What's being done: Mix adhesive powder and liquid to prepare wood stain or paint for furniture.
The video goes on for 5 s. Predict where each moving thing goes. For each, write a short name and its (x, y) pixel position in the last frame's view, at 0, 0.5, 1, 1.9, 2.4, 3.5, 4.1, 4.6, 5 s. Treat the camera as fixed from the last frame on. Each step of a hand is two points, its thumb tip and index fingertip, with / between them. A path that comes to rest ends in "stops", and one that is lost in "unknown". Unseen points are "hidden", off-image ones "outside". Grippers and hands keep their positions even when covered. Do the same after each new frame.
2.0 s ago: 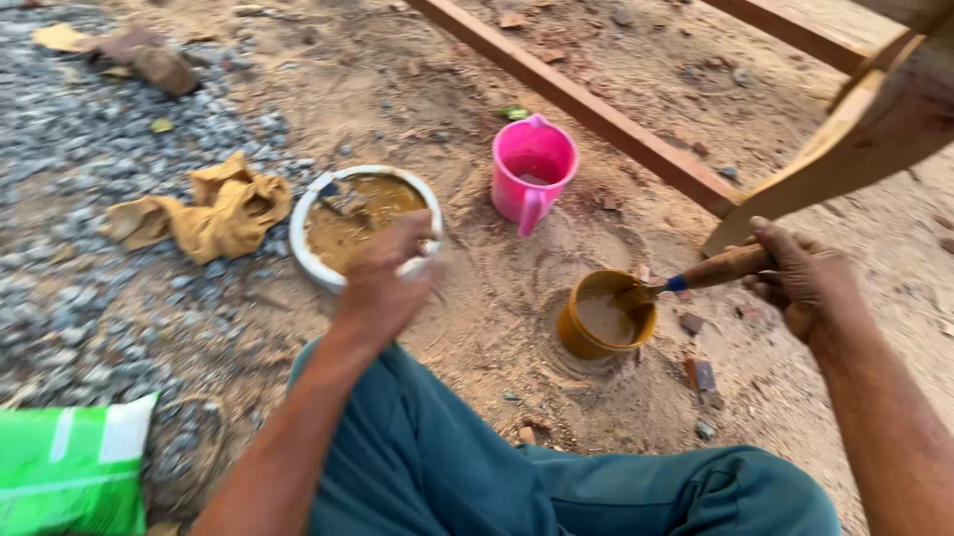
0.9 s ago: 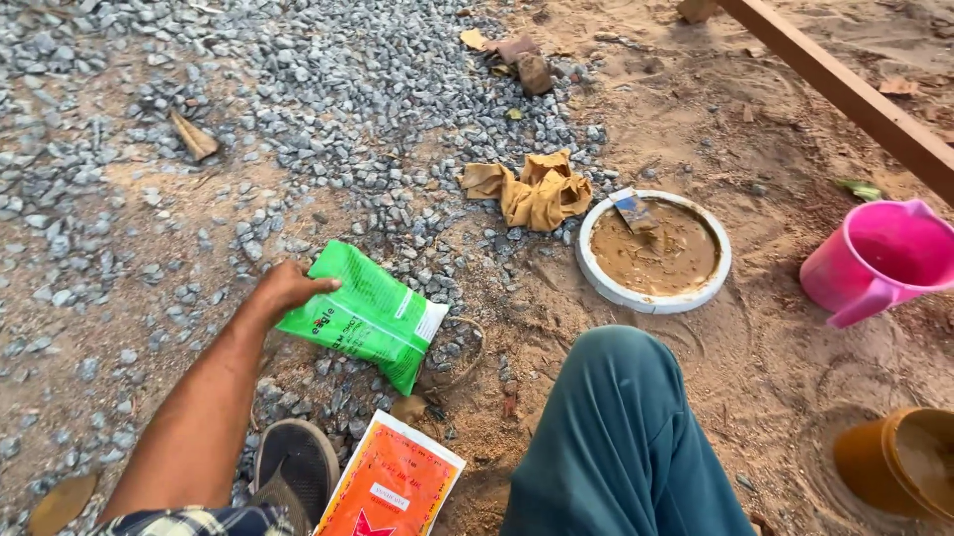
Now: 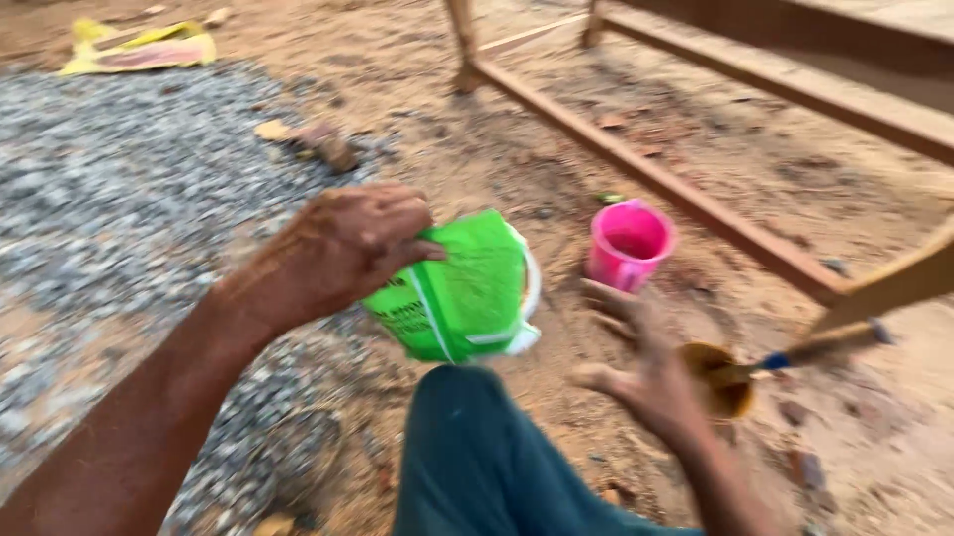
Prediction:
green adhesive pouch: (455, 290) (618, 345) (575, 293) (580, 310) (584, 337) (606, 343) (607, 346) (604, 348) (589, 353)
left hand: (436, 262)/(408, 252) (591, 291)/(559, 223) (600, 379)/(598, 330) (579, 282)/(591, 275) (610, 295)/(610, 293) (646, 300)/(641, 296) (647, 303)/(640, 299) (642, 305)/(636, 300) (621, 306)/(621, 297)
right hand: (579, 373)/(601, 292) (655, 331)/(657, 316) (645, 284)/(650, 250) (608, 371)/(616, 341) (610, 378)/(593, 368) (640, 376)/(588, 366) (639, 379)/(588, 368) (635, 381)/(585, 371) (607, 384)/(589, 378)

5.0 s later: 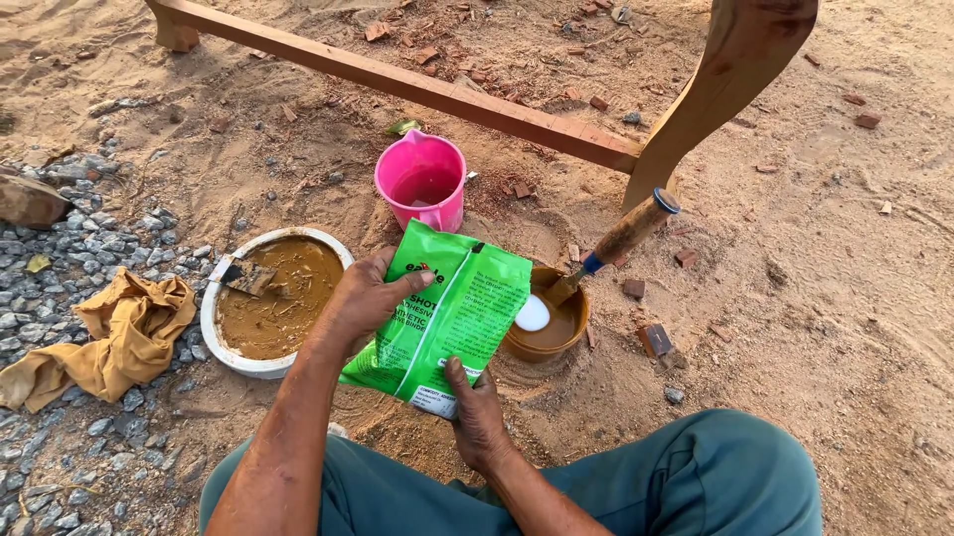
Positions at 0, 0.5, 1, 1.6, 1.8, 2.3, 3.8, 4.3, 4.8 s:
green adhesive pouch: (441, 319) (437, 322) (435, 331) (422, 345) (432, 335) (450, 317) (440, 307) (442, 287) (398, 277)
left hand: (429, 275)/(431, 259) (427, 275)/(421, 259) (434, 283)/(415, 273) (422, 300)/(405, 268) (429, 287)/(410, 269) (444, 267)/(426, 266) (402, 260)/(399, 253) (393, 259)/(394, 253) (349, 248)/(351, 242)
right hand: (455, 362)/(445, 353) (456, 363)/(442, 355) (458, 365)/(421, 363) (445, 369)/(402, 378) (450, 364)/(410, 367) (464, 352)/(431, 349) (444, 368)/(460, 339) (486, 352)/(523, 297) (506, 334)/(527, 285)

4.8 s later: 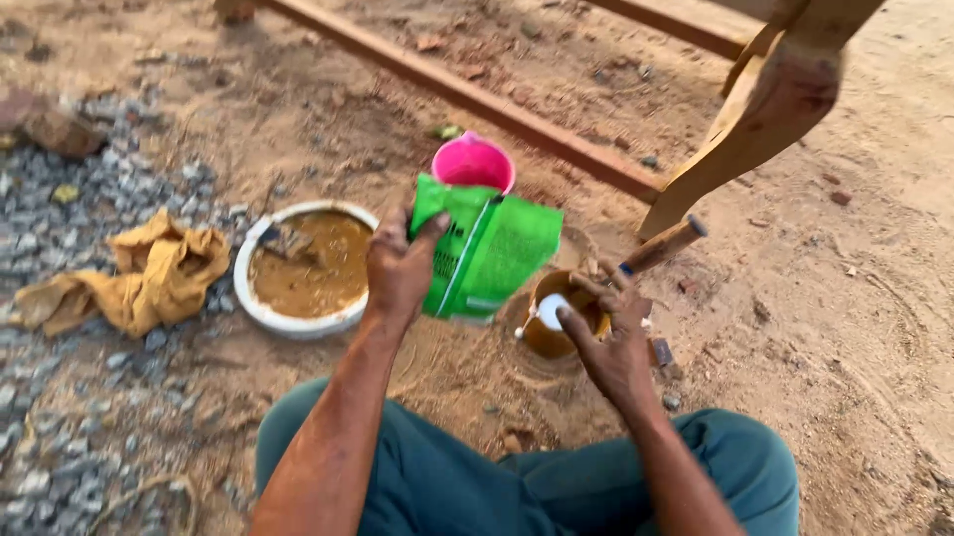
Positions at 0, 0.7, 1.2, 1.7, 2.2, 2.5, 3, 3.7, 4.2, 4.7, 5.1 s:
green adhesive pouch: (481, 250) (445, 223) (443, 216) (450, 220) (446, 218) (448, 213) (440, 211) (436, 212) (436, 210) (438, 209) (440, 217)
left hand: (445, 215)/(443, 211) (406, 195)/(404, 208) (406, 191)/(400, 207) (413, 194)/(407, 208) (409, 192)/(405, 206) (409, 190)/(404, 205) (403, 188)/(397, 203) stops
right hand: (569, 318)/(583, 282) (536, 359)/(521, 300) (562, 367)/(525, 323) (539, 359)/(549, 310) (514, 368)/(539, 321) (524, 370)/(530, 320) (526, 382)/(510, 303) (531, 384)/(508, 305) (543, 391)/(512, 333) (551, 379)/(542, 332) (517, 378)/(557, 312)

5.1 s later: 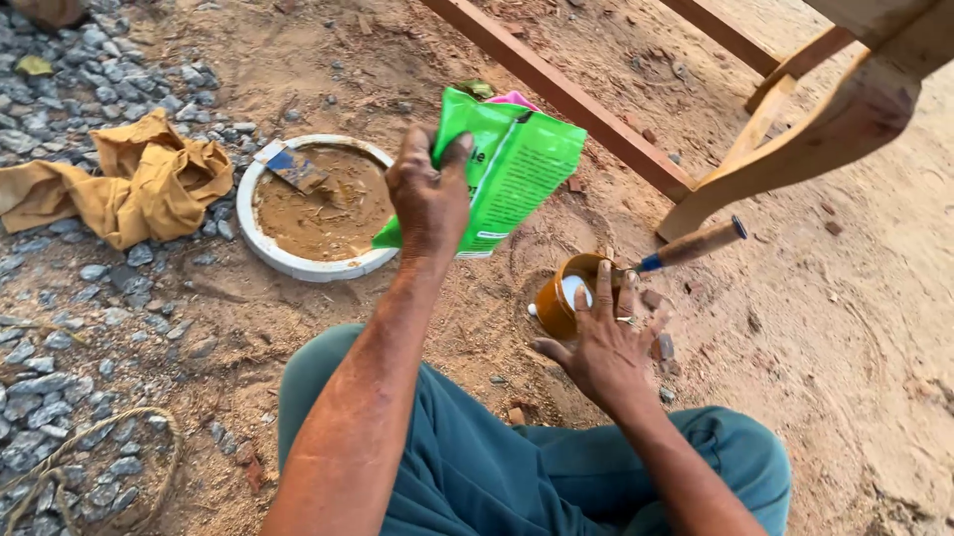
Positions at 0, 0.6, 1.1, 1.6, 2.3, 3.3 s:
green adhesive pouch: (499, 171) (501, 168) (499, 166) (502, 158) (416, 126) outside
left hand: (463, 134)/(455, 147) (470, 133)/(455, 149) (463, 129)/(449, 148) (460, 126)/(452, 141) (348, 99)/(341, 120) outside
right hand: (533, 348)/(581, 289) (560, 373)/(584, 313) (553, 365)/(591, 320) (546, 345)/(558, 290) (579, 368)/(597, 322) (586, 336)/(594, 307)

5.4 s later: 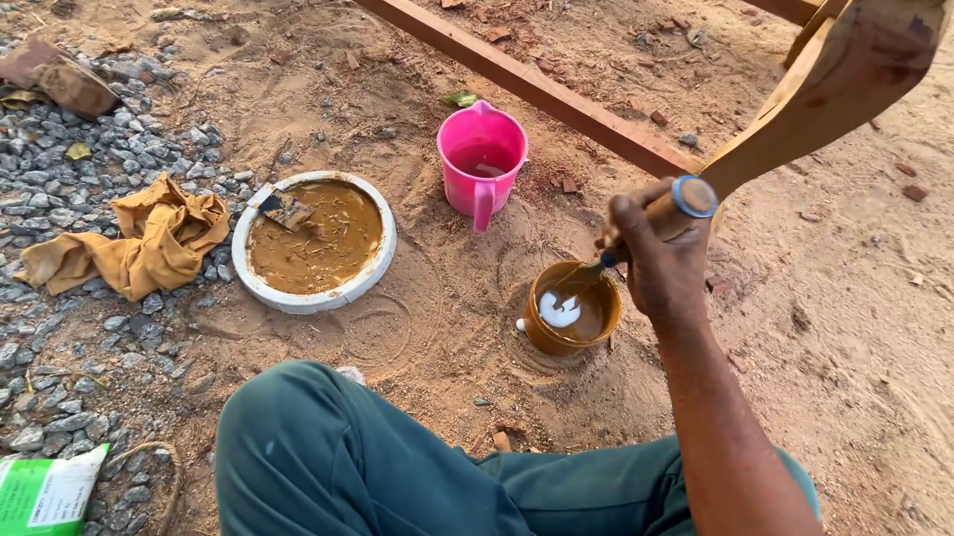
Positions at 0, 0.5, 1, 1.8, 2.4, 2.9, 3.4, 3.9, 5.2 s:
wooden-handled chisel with blue collar: (629, 241) (590, 275) (599, 264) (591, 258) (612, 264) (606, 272) (622, 271) (620, 263) (619, 278)
right hand: (617, 199)/(632, 203) (556, 271)/(567, 266) (564, 256)/(577, 252) (560, 243)/(577, 244) (574, 243)/(590, 244) (572, 249)/(588, 244) (590, 241)/(604, 243) (591, 234)/(605, 240) (588, 248)/(602, 248)

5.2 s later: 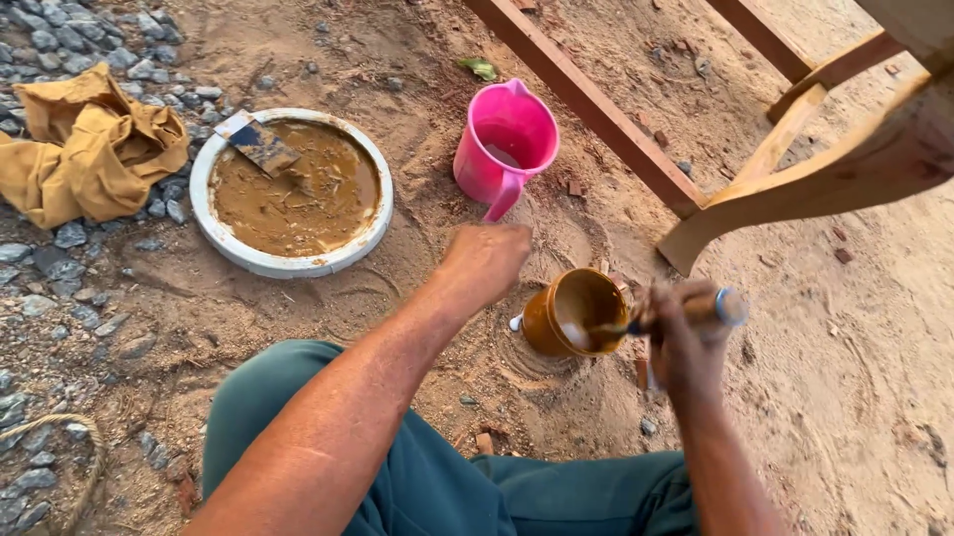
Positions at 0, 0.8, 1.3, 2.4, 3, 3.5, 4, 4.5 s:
wooden-handled chisel with blue collar: (660, 320) (631, 297) (636, 312) (640, 312) (652, 317) (655, 267) (659, 316) (641, 319)
right hand: (652, 288)/(665, 292) (621, 266)/(639, 274) (630, 274)/(648, 282) (636, 270)/(652, 282) (660, 273)/(673, 286) (664, 221)/(679, 234) (679, 274)/(690, 286) (657, 275)/(667, 288)

